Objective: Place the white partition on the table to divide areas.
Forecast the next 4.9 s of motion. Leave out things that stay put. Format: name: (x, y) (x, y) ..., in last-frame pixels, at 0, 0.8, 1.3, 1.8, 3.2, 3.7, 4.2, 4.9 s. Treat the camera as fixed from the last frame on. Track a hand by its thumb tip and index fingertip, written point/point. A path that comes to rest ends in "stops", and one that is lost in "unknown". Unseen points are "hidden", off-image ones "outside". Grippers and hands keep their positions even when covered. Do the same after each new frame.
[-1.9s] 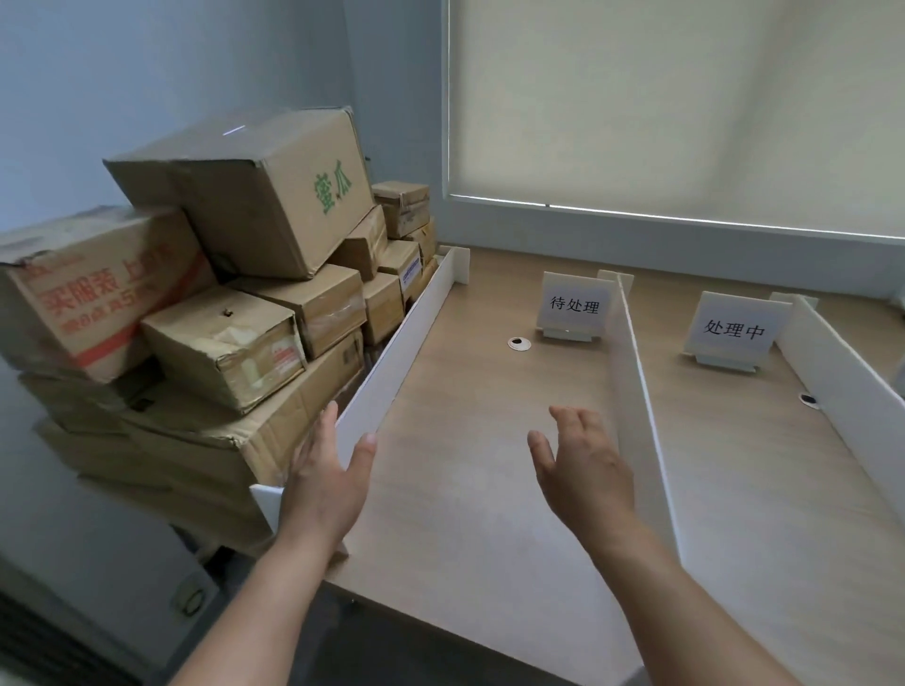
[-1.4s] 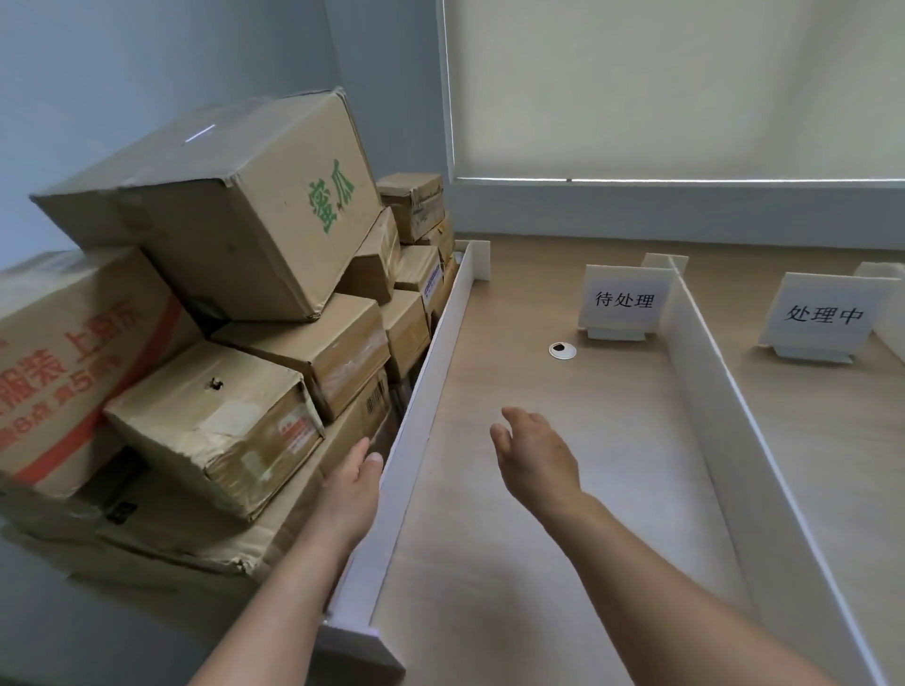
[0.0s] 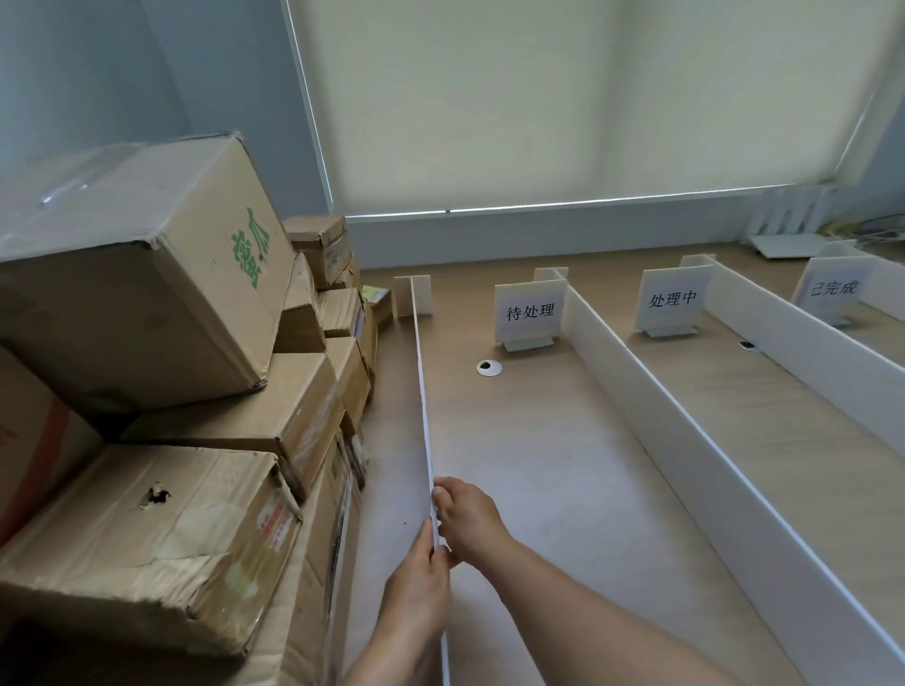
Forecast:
white partition board: (427, 424) (436, 437) (431, 429) (421, 428) (416, 424) (414, 433) (357, 398) (357, 398)
white partition board: (665, 424) (665, 424) (658, 417) (616, 415) (648, 412) (655, 409) (635, 383) (635, 383)
white sign reading 待处理: (529, 313) (529, 313) (529, 313) (505, 316) stops
left hand: (436, 537)/(433, 500) (457, 499)/(411, 474) (431, 556)/(416, 506) (415, 558)/(407, 506) (409, 556)/(399, 505) (403, 561)/(402, 506) (446, 495)/(396, 461) (482, 306)/(466, 291)
right hand: (442, 492)/(419, 498) (650, 420)/(655, 406) (757, 524)/(749, 518) (719, 525)/(703, 524) (768, 516)/(752, 513) (779, 518)/(769, 518) (746, 475)/(762, 453) (579, 311)/(581, 311)

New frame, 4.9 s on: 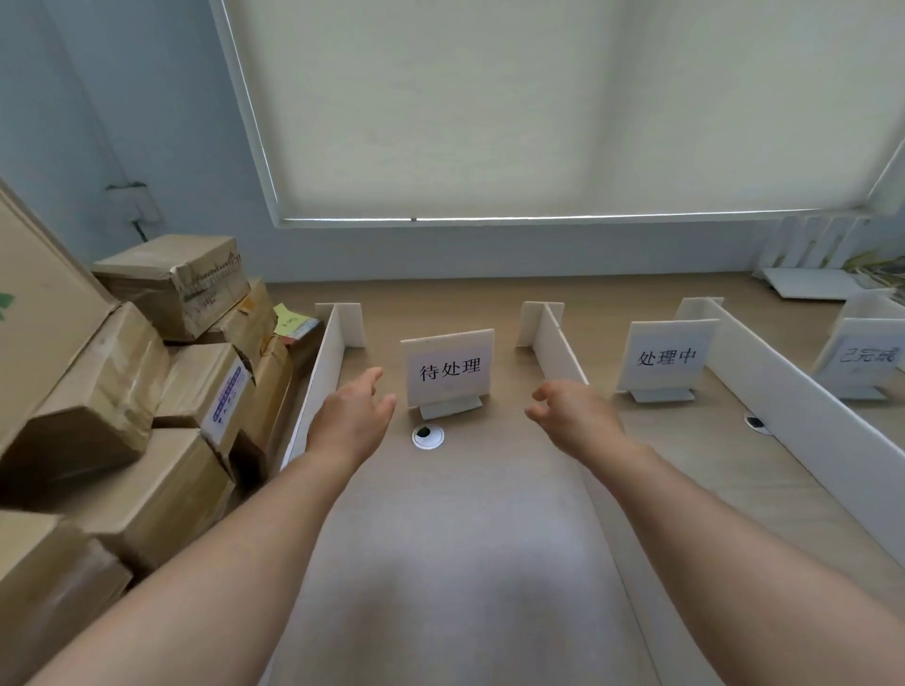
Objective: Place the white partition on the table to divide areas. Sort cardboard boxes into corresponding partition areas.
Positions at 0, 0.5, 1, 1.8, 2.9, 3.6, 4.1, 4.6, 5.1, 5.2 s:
left hand: (391, 390)/(377, 361) (409, 338)/(407, 324) (401, 334)/(396, 313) (376, 474)/(353, 441) unknown
right hand: (530, 400)/(536, 395) (473, 326)/(474, 311) (472, 324)/(469, 321) (463, 444)/(465, 425) outside unknown

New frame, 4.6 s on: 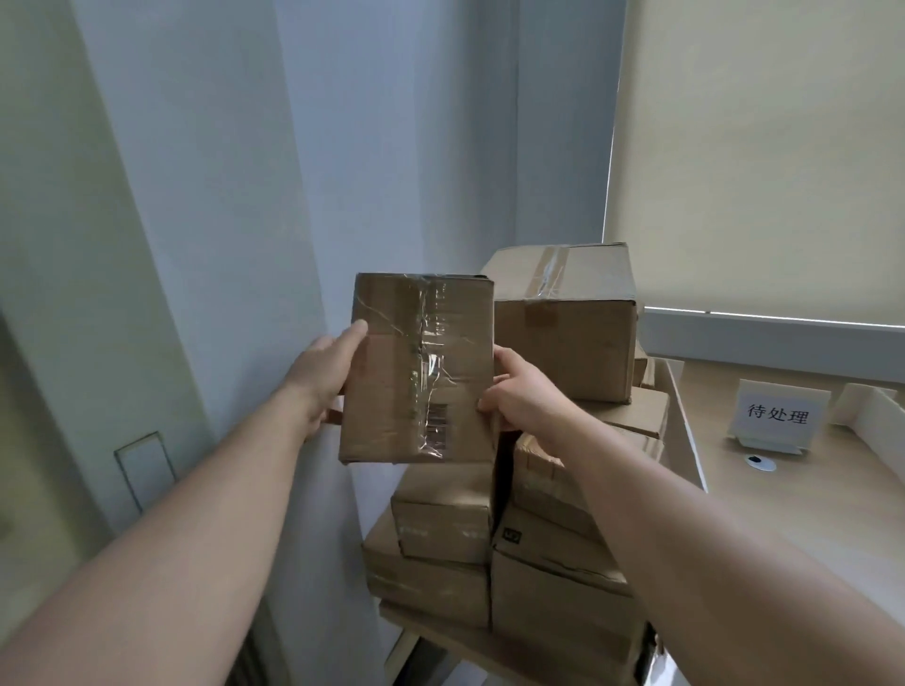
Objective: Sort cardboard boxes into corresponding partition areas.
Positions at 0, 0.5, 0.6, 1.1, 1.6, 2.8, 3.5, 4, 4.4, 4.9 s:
cardboard box with red print and green note: (420, 368) (438, 388) (444, 393) (451, 440) (439, 388) (426, 444) (446, 501) outside outside hidden
left hand: (365, 319)/(378, 352) (371, 327)/(401, 368) (391, 348)/(415, 373) (396, 386)/(412, 423) (392, 420)/(391, 397) (340, 346)/(328, 389) (338, 517)/(330, 485) outside outside outside
right hand: (482, 401)/(471, 355) (526, 336)/(493, 382) (509, 341)/(493, 372) (514, 359)/(499, 420) (507, 413)/(489, 399) (495, 395)/(502, 430) (554, 451)/(538, 461) outside unknown

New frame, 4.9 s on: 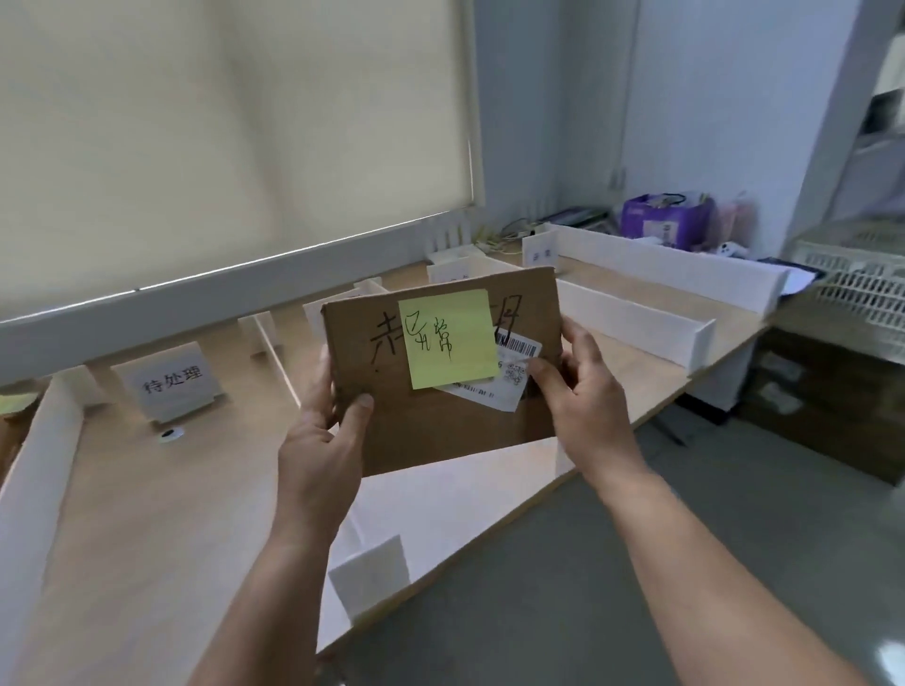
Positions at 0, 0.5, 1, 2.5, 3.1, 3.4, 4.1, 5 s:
cardboard box with red print and green note: (444, 368) (589, 302) (730, 271) (630, 269) (577, 265) (560, 263) (550, 264) (550, 264)
left hand: (364, 394)/(338, 333) (534, 300)/(523, 256) (688, 266)/(680, 231) (633, 257)/(609, 251) (570, 254)/(550, 251) (547, 253)/(530, 249) (545, 248)/(524, 247) (694, 258)/(670, 254)
right hand: (532, 356)/(547, 309) (671, 298)/(686, 271) (826, 254)/(840, 232) (665, 246)/(653, 238) (605, 242)/(597, 238) (588, 240)/(580, 234) (579, 235)/(575, 228) (694, 248)/(675, 240)

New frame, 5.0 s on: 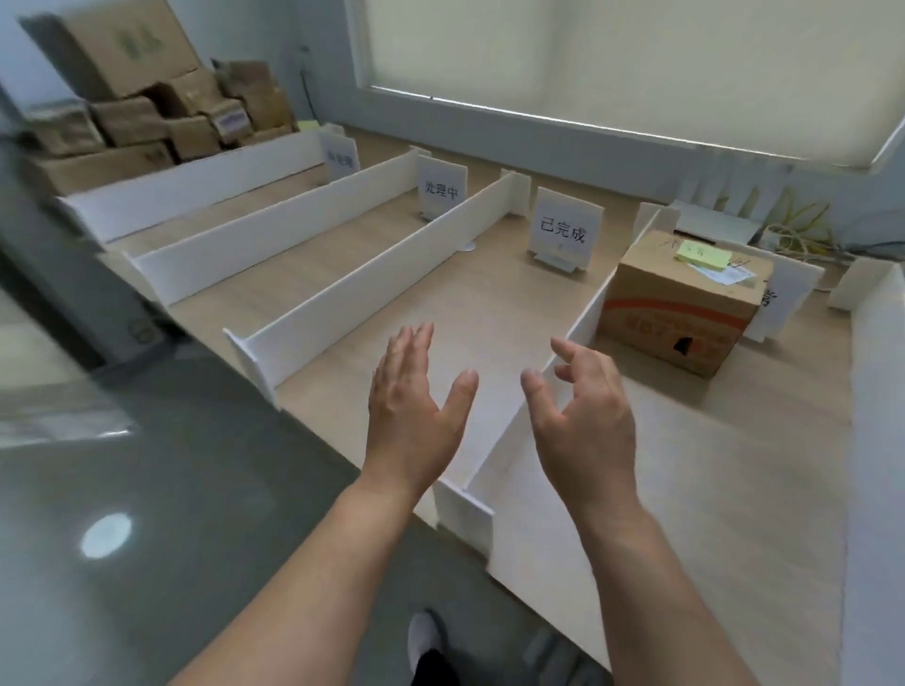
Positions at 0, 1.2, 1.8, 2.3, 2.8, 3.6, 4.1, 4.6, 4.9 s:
large cardboard box with green characters and pink note: (116, 47) (116, 47) (116, 47) (116, 47) (116, 47) (111, 49) outside outside (11, 29)
left hand: (466, 365)/(424, 310) outside outside outside outside outside/(65, 18) unknown
right hand: (525, 365)/(549, 332) outside outside outside outside (82, 1)/(101, 20) outside outside outside

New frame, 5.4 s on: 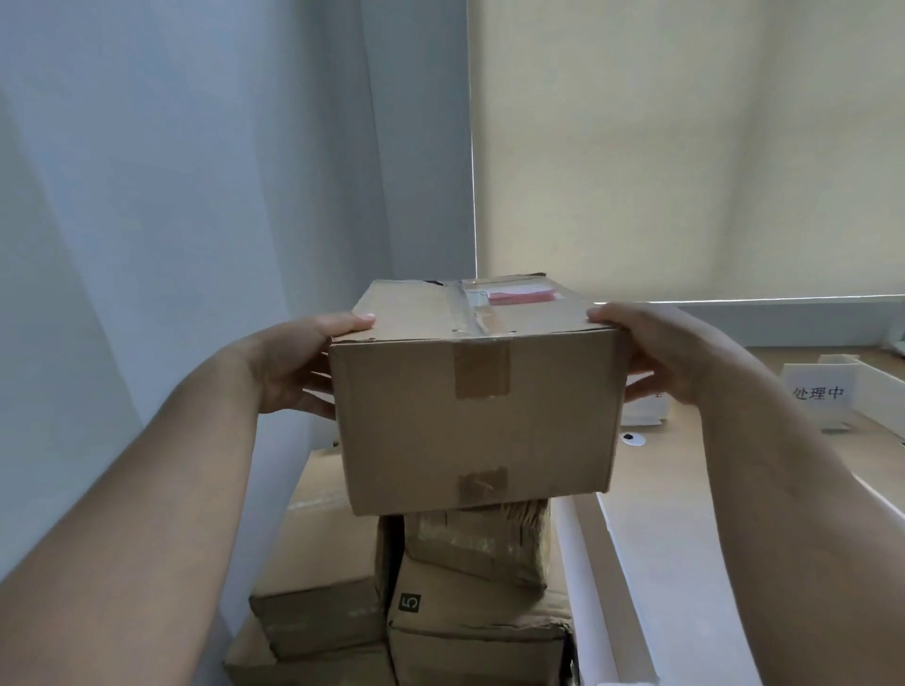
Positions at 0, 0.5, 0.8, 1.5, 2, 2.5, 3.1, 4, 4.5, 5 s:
large cardboard box with green characters and pink note: (478, 393) (477, 294) (486, 292) (748, 308) outside outside outside outside outside outside
left hand: (379, 322)/(378, 354) (384, 338)/(373, 287) (386, 341)/(368, 285) (606, 381)/(582, 296) outside outside outside outside outside outside
right hand: (579, 316)/(581, 339) (577, 337)/(580, 294) (593, 335)/(605, 278) outside unknown

